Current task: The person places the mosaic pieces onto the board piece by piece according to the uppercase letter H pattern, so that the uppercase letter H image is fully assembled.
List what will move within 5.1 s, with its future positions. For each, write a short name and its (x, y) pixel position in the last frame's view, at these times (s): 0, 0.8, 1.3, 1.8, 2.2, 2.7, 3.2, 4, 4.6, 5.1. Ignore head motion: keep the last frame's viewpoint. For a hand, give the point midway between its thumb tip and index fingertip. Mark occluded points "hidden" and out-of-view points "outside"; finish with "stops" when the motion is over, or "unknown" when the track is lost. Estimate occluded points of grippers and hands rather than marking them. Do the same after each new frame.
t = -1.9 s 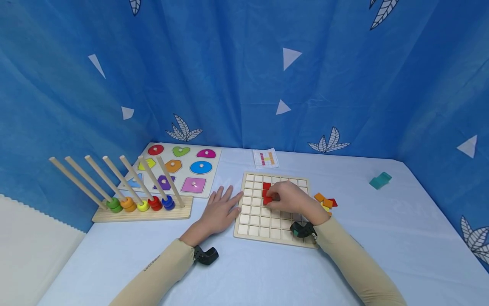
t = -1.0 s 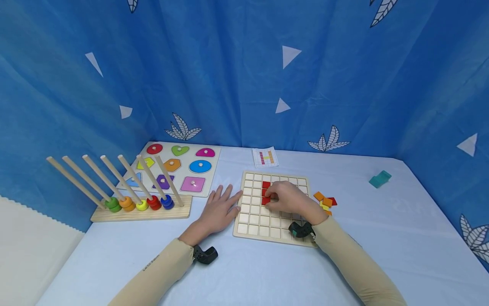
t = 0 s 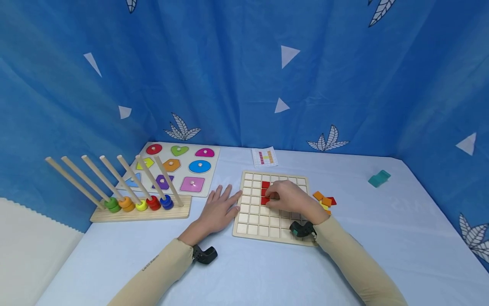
red square mosaic tile: (332, 201) (332, 201) (332, 201) (332, 201) (332, 201) (333, 202) (331, 200) (333, 200) (333, 199) (309, 196)
right hand: (266, 203) (305, 195) (323, 196) (328, 196) (329, 198) (330, 200) (330, 204) (331, 205) (332, 204) (308, 199)

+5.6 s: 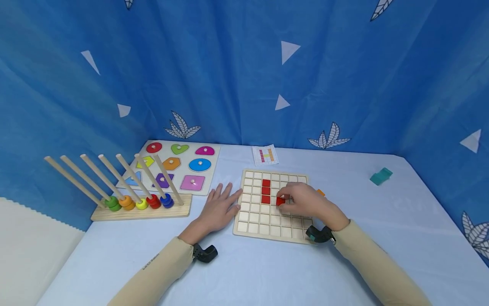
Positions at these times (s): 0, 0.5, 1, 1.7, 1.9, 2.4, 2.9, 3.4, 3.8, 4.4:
red square mosaic tile: (280, 201) (267, 206) stops
right hand: (279, 205) (264, 210) (264, 210) (263, 211) (265, 210) (292, 205) (321, 212) (338, 226) (342, 231) (340, 235)

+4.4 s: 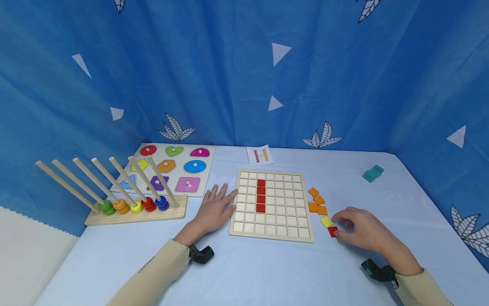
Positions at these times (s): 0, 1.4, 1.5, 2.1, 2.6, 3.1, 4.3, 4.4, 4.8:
red square mosaic tile: (333, 231) (332, 230) (333, 230) (333, 229) (333, 229) (317, 226) (262, 216) stops
right hand: (335, 232) (333, 237) (333, 237) (334, 235) (333, 235) (318, 233) (261, 220) stops

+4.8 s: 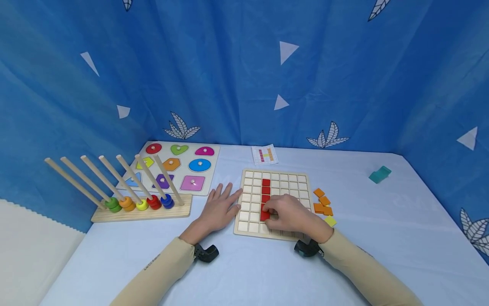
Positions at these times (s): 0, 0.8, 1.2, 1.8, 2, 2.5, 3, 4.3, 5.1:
right hand: (265, 220) (265, 220) (265, 220) (265, 220) (266, 219) (288, 211) (314, 213) (328, 222) (327, 225)

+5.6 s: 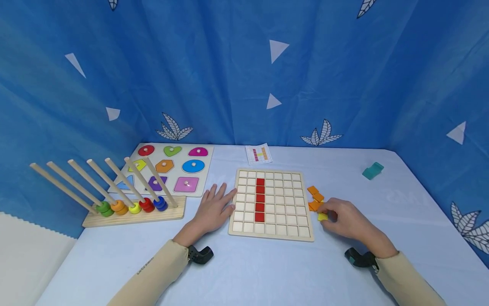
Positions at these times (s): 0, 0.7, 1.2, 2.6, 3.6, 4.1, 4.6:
yellow square mosaic tile: (322, 217) (323, 216) (324, 217) (309, 205) (278, 195) (272, 195) (270, 197)
right hand: (321, 220) (323, 221) (324, 221) (311, 210) (278, 199) (271, 198) (270, 200)

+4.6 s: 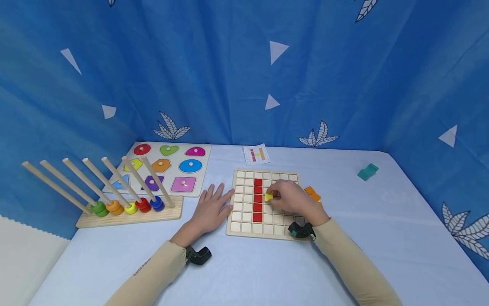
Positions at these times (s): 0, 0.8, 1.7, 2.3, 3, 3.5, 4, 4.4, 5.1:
right hand: (268, 200) (267, 201) (266, 201) (266, 201) (266, 201) (266, 202) (276, 199) (298, 199) (314, 198)

